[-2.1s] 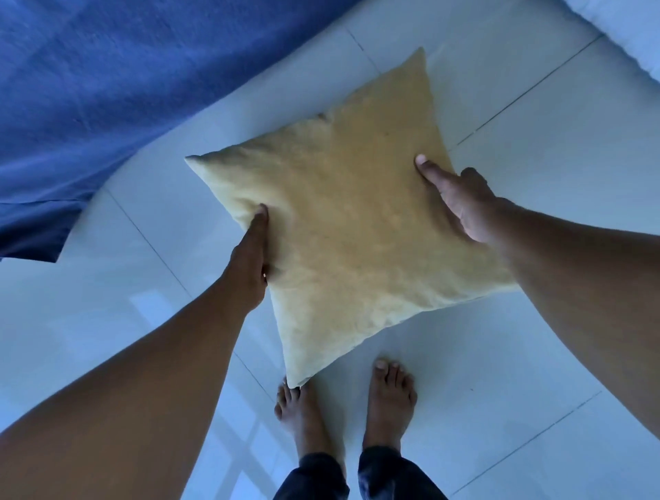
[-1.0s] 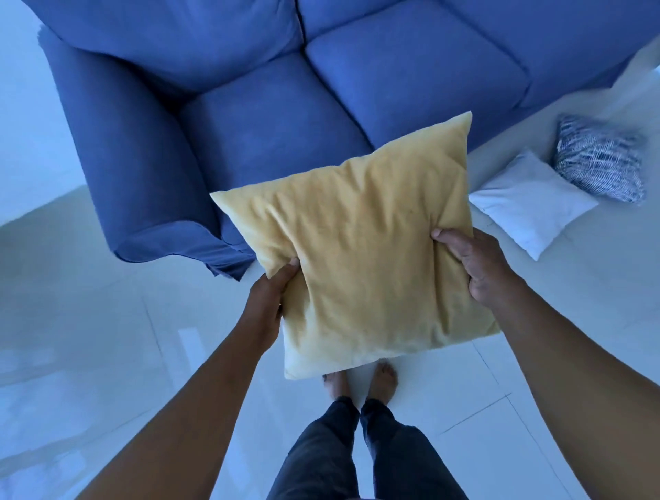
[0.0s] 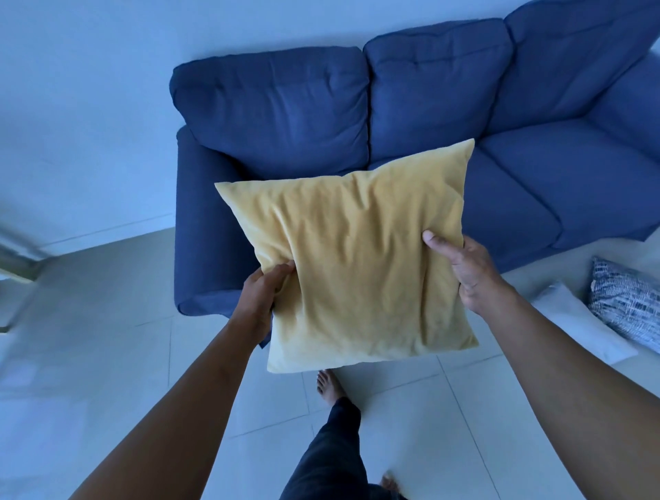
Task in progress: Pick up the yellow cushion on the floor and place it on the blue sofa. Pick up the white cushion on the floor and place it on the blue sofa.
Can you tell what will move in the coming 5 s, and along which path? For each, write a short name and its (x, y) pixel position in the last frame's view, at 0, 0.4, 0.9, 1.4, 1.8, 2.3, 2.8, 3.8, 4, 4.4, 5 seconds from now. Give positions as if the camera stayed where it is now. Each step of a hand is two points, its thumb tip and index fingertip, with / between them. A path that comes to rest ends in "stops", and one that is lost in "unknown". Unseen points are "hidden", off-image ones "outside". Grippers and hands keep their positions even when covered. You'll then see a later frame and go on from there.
yellow cushion: (361, 263) (338, 220) (320, 186) (317, 172) (309, 161) (308, 166) (308, 162) (302, 167) stops
left hand: (294, 265)/(295, 265) (272, 206)/(276, 217) (257, 162)/(258, 164) (270, 149)/(267, 148) (268, 140)/(262, 139) (251, 132)/(248, 134) (230, 99)/(230, 113) (291, 102)/(297, 102) (339, 108)/(341, 108) (441, 143)/(435, 134) (613, 231)/(608, 209)
right hand: (421, 232)/(423, 228) (377, 185)/(382, 182) (358, 146)/(363, 141) (351, 133)/(352, 125) (341, 126)/(342, 119) (342, 111)/(342, 109) (343, 76)/(346, 86) (374, 86)/(378, 100) (400, 105)/(415, 114) (486, 165)/(517, 169) outside

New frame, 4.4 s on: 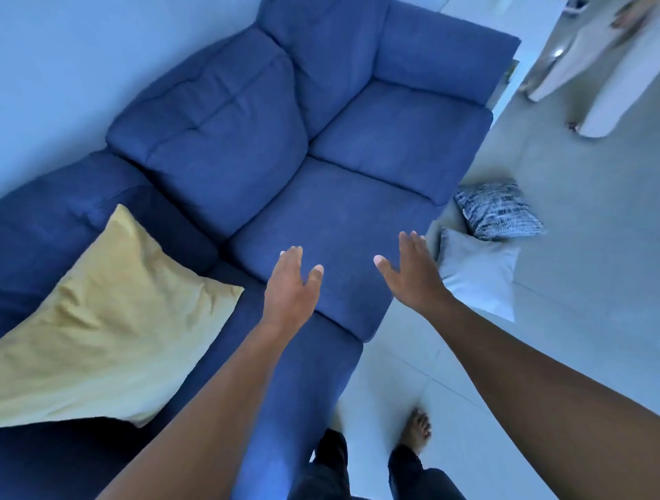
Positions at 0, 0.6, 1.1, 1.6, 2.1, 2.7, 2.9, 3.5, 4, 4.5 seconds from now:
white cushion: (477, 271) (477, 271) (477, 271) (477, 271) (477, 271) (495, 253) (503, 251) (586, 169) (607, 114) (444, 117)
left hand: (324, 266)/(304, 247) (547, 268)/(519, 237) (552, 218)/(531, 202) (534, 203)/(516, 194) (476, 232)/(461, 230) (466, 244)/(452, 248) (472, 245)/(457, 249) (514, 188)/(514, 183) (506, 156)/(501, 148) (386, 161)/(379, 164)
right hand: (387, 257)/(413, 235) (615, 282)/(645, 270) (616, 236)/(639, 233) (586, 217)/(602, 217) (519, 247)/(530, 250) (505, 246)/(506, 261) (515, 252)/(515, 258) (591, 186)/(587, 193) (590, 117)/(583, 124) (447, 100)/(443, 106)

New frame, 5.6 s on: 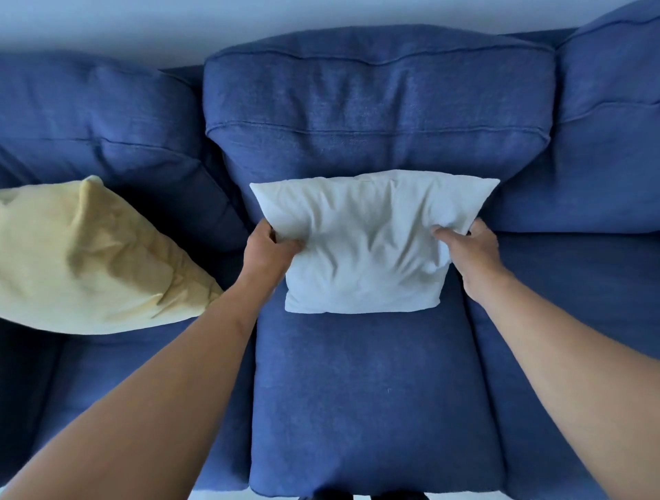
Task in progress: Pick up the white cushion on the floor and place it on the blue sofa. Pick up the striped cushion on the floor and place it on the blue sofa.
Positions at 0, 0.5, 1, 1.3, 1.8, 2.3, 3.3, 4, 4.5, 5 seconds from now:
white cushion: (369, 242) (367, 244) (363, 235) (363, 236) (356, 237) stops
left hand: (303, 244)/(293, 222) (277, 186)/(283, 190) (257, 189)/(263, 192) (248, 184)/(252, 183) (316, 283)/(323, 284) outside/(584, 442) outside outside outside/(636, 483) outside
right hand: (434, 226)/(443, 218) (474, 176)/(477, 189) (484, 176)/(478, 195) (484, 170)/(480, 192) (550, 274)/(541, 273) outside outside outside outside outside

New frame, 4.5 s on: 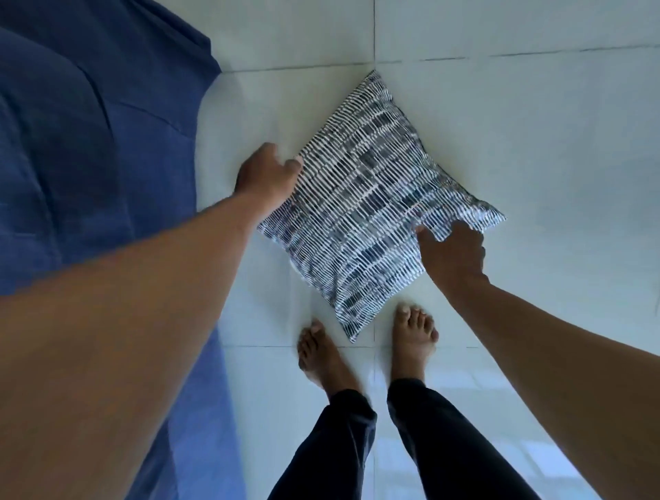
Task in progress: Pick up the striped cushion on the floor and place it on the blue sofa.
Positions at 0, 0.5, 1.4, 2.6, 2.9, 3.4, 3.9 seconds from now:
black and white striped cushion: (366, 204) (381, 211) hidden hidden hidden hidden hidden
left hand: (297, 157)/(275, 160) (326, 176)/(326, 188) unknown
right hand: (420, 225)/(451, 229) (431, 192)/(437, 210) unknown

